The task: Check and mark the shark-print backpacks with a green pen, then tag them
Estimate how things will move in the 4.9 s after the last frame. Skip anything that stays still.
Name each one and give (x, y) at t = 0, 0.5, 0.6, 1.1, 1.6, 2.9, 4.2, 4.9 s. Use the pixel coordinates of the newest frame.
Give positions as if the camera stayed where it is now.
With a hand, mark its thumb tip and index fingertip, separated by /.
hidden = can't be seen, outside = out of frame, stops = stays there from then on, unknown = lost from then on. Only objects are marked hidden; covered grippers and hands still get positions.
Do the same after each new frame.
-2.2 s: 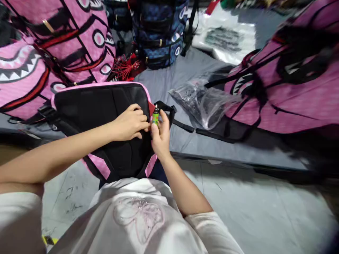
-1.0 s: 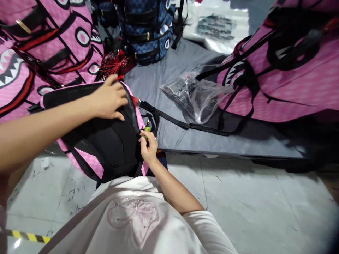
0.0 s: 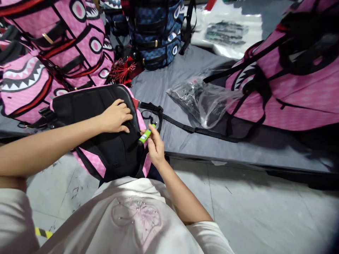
pink shark-print backpack: (103, 131) (100, 126) (101, 126) (100, 126) (102, 126) (104, 128) (72, 156) (143, 174)
green pen: (146, 135) (157, 131) (159, 132) (155, 132) (156, 133) (157, 132) (171, 156) (153, 165)
left hand: (128, 131)/(127, 120) (136, 132)/(136, 133) (137, 131)/(136, 132) (137, 131)/(136, 133) (138, 130)/(135, 132) (138, 130)/(136, 132) (127, 144)/(115, 142) (128, 154)/(126, 152)
right hand: (148, 139)/(148, 126) (149, 125)/(149, 131) (149, 127)/(151, 132) (145, 127)/(147, 132) (145, 127)/(147, 132) (146, 127)/(147, 132) (144, 150)/(141, 128) (142, 155)/(133, 149)

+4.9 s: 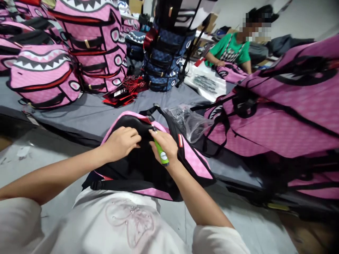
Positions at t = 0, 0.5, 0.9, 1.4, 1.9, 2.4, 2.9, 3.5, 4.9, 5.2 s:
pink shark-print backpack: (148, 159) (148, 156) (149, 155) stops
green pen: (160, 150) (162, 163) (168, 152) (174, 149) (168, 127) (166, 126) (175, 132) (162, 140) (162, 141) (160, 142)
left hand: (136, 143)/(135, 142) (151, 133)/(154, 126) (149, 141)/(173, 120) (155, 135)/(169, 119) (155, 135)/(167, 115) (149, 136)/(162, 114) (152, 133)/(161, 114) (151, 133)/(160, 116) (142, 136)/(159, 116) (137, 136)/(157, 114)
right hand: (151, 143)/(149, 134) (154, 154)/(152, 146) (160, 149)/(161, 138) (165, 145)/(167, 138) (154, 137)/(163, 120) (159, 137)/(162, 122) (167, 135)/(173, 123) (161, 142)/(154, 138) (161, 143)/(154, 139) (159, 144)/(153, 140)

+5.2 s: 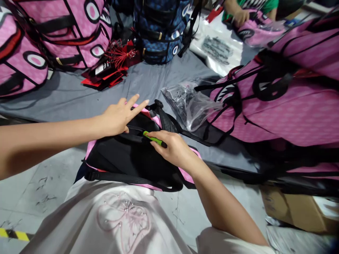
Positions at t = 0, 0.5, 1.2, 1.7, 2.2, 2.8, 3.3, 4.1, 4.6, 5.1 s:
green pen: (154, 138) (152, 136) (142, 132) (138, 132) (137, 130) (194, 119) hidden hidden hidden (191, 139)
clear plastic bag of black parts: (190, 104) (190, 104) (190, 104) (190, 104) (190, 104) (190, 104) (185, 101) (182, 101) (182, 98) (182, 98)
small black strip tag: hidden hidden hidden hidden hidden hidden hidden hidden (190, 115) (149, 107)
left hand: (126, 130)/(150, 100) (125, 124)/(145, 104) (124, 121)/(143, 101) (124, 121)/(142, 101) (123, 120)/(141, 101) (124, 117)/(138, 100) (123, 117)/(137, 100) (123, 118)/(138, 101) (123, 119)/(138, 101) (148, 114)/(145, 119)
right hand: (152, 142)/(145, 135) (150, 140)/(143, 133) (137, 135)/(132, 129) (136, 134)/(131, 129) (134, 133)/(130, 127) (197, 114)/(189, 111) (182, 113)/(186, 113) (176, 117)/(178, 113) (196, 113)/(193, 116) (165, 117)/(168, 113)

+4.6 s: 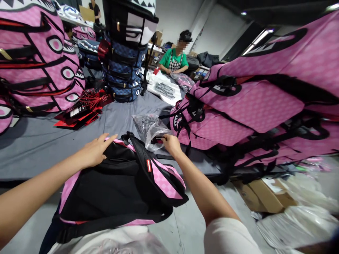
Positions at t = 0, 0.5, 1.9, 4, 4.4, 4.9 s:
pink shark-print backpack: (119, 185) (118, 192) (115, 189) (114, 163) (123, 125) (135, 79)
green pen: hidden (159, 164) (143, 157) (190, 215) (174, 182) (164, 161)
clear plastic bag of black parts: (150, 130) (150, 130) (150, 130) (150, 130) (157, 130) (152, 133)
small black strip tag: (159, 140) (124, 144) hidden hidden hidden hidden
left hand: (103, 155)/(115, 136) (124, 149)/(122, 153) (102, 172)/(89, 153) unknown
right hand: (162, 138)/(161, 140) (137, 151)/(139, 146) (117, 164)/(116, 167) (184, 178)/(181, 189) (143, 124)/(146, 119) (150, 148)/(149, 145)

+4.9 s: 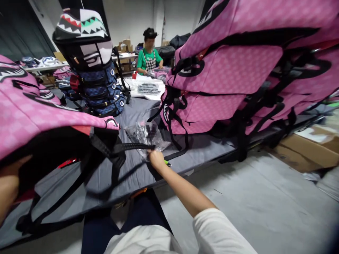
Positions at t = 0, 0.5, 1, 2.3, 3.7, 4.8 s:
pink shark-print backpack: (100, 96) (98, 58) (139, 106) (124, 117) stops
green pen: (166, 162) (168, 188) (164, 187) (120, 139) hidden (60, 246)
clear plastic bag of black parts: (146, 138) (142, 158) (144, 161) (107, 129) (105, 126) (105, 126)
pink shark-print backpack: outside outside outside outside hidden (57, 209)
right hand: (148, 154)/(146, 151) (154, 180)/(144, 170) (149, 182)/(137, 175) (106, 141)/(102, 138) unknown

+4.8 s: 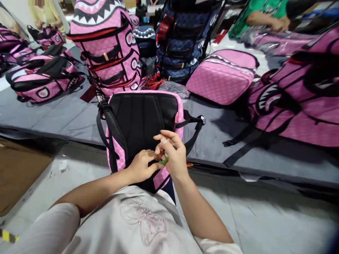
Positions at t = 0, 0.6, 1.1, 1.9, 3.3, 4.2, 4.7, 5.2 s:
green pen: (164, 159) (195, 137) (193, 148) (201, 146) (195, 149) (195, 148) (198, 143) (193, 146)
pink shark-print backpack: (144, 138) (150, 140) (148, 136) (146, 134) (139, 124) (138, 124) (140, 123) (141, 121)
left hand: (163, 162)/(161, 162) (169, 129)/(173, 122) (182, 138)/(178, 130) (175, 136)/(175, 129) (169, 140)/(170, 143) (169, 140)/(169, 144) (169, 144)/(174, 145) (170, 143)/(173, 145)
right hand: (161, 138)/(161, 133) (198, 131)/(182, 135) (200, 143)/(185, 143) (194, 137)/(193, 140) (185, 141)/(185, 146) (184, 140)/(184, 145) (182, 137)/(183, 144) (183, 140)/(185, 145)

